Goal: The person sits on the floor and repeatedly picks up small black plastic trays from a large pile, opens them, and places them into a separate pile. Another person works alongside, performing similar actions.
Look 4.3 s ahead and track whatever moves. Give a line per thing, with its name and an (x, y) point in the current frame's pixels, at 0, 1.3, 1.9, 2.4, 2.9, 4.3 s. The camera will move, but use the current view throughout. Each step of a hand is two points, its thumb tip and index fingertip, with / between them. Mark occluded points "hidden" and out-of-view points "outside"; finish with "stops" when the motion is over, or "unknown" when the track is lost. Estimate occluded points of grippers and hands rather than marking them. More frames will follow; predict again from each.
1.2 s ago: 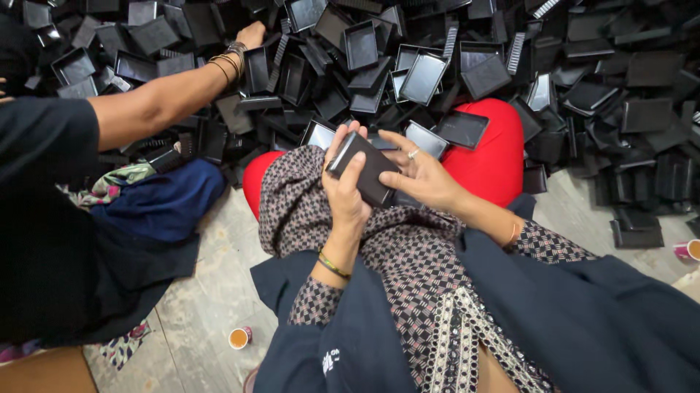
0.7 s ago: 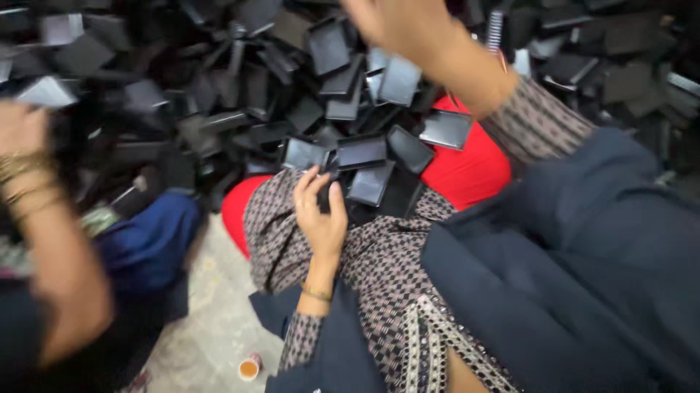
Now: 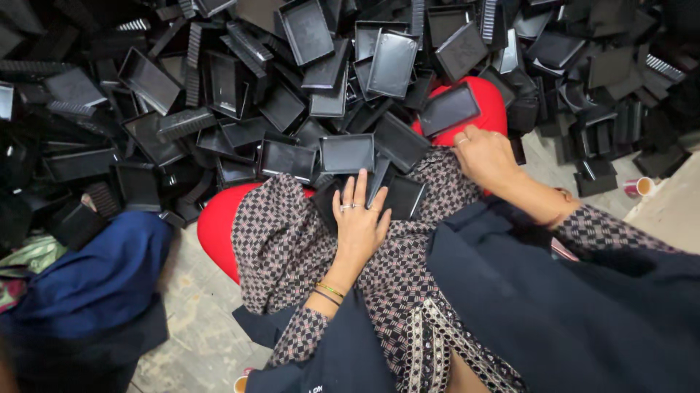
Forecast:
black plastic tray: (347, 153) (316, 158) (318, 171) (328, 190) hidden hidden
black plastic tray lid: (375, 177) (334, 202) (319, 181) (329, 196) hidden hidden
black plastic tray: hidden hidden (340, 149) (340, 149) (340, 149) (324, 167)
left hand: (389, 213)/(384, 187) (307, 162)/(316, 148) (251, 163)/(286, 135) (266, 184)/(296, 175) (210, 167)/(231, 140) (293, 151)/(306, 143)
right hand: (454, 152)/(463, 145) (341, 147)/(337, 133) (340, 206)/(327, 165) (351, 210)/(331, 185) unknown

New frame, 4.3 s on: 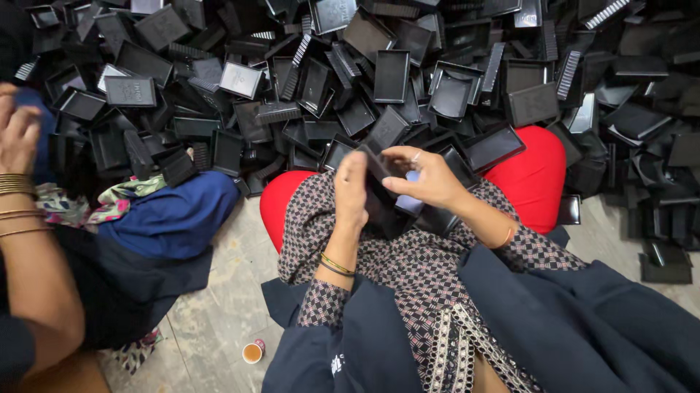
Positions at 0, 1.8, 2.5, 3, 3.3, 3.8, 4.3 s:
black plastic tray: hidden hidden (325, 177) (307, 201) (320, 195) (356, 184) (353, 156)
glossy black plastic tray lid: (410, 199) (410, 199) (410, 199) (410, 199) (408, 193) (360, 144) (364, 135)
black plastic tray: (366, 36) (366, 36) (366, 36) (375, 75) (396, 79) stops
left hand: (355, 155)/(368, 153) (307, 145)/(309, 132) (305, 151)/(301, 136) (282, 179)/(278, 170) (300, 171)/(299, 164) (332, 137)/(361, 137) (305, 123)/(338, 101)
right hand: (385, 189)/(384, 157) outside (369, 125)/(370, 117) (389, 111)/(387, 96) (406, 211)/(408, 183) (382, 178)/(374, 153) (369, 167)/(366, 130)

